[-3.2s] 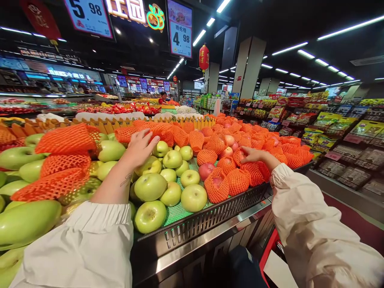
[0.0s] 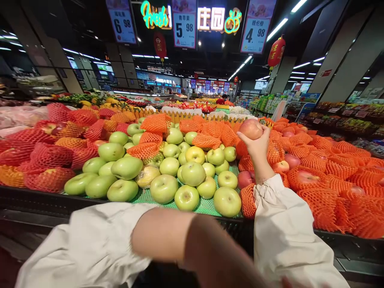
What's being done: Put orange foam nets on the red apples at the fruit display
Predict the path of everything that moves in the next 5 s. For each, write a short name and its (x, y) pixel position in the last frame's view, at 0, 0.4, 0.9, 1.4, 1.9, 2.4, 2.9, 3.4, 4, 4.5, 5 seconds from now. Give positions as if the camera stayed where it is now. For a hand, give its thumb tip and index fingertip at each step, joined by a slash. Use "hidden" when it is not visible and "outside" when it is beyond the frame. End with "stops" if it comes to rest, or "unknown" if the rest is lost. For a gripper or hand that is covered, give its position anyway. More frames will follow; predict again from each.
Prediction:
red apple: (251, 130) (240, 133) (232, 142) (227, 144) (227, 138) (227, 137) (225, 140) (224, 140) (223, 139) (222, 139) (229, 135)
orange foam net: (206, 142) (209, 140) (226, 133) (229, 135) (225, 130) (229, 128) (224, 137) (228, 138) (225, 138) (228, 144) (233, 143)
right hand: (238, 132)/(258, 125) (228, 143)/(244, 127) (222, 153)/(230, 133) (215, 152)/(222, 135) (234, 132)/(228, 128) (230, 137)/(232, 133) unknown

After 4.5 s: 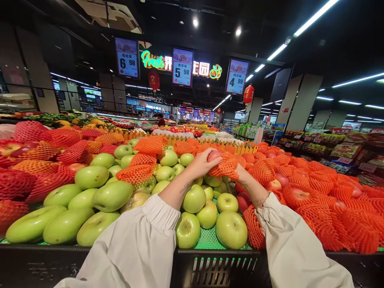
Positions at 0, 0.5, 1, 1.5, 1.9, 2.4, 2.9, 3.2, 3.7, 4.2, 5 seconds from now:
red apple: (218, 160) (225, 157) (222, 159) (220, 163) (225, 157) (222, 157) (250, 146) (260, 150) hidden hidden hidden
orange foam net: (224, 165) (230, 164) (222, 158) (219, 159) (224, 156) (222, 156) (250, 145) (260, 149) hidden hidden hidden
orange foam net: hidden hidden hidden hidden hidden hidden hidden hidden hidden (245, 155) (235, 155)
left hand: (221, 159)/(219, 154) (224, 162)/(217, 160) (217, 145)/(209, 152) (214, 145)/(210, 148) (221, 168)/(224, 146) (220, 171)/(217, 146) (223, 164)/(220, 146) (223, 162)/(220, 151) (223, 163)/(219, 158) (223, 162)/(220, 160) (222, 166)/(219, 160)
right hand: (217, 167)/(216, 158) (221, 165)/(225, 157) (222, 167)/(228, 152) (218, 168)/(222, 153) (231, 151)/(228, 149) (236, 151)/(221, 151) (240, 147)/(258, 142) (253, 152)/(269, 146) unknown

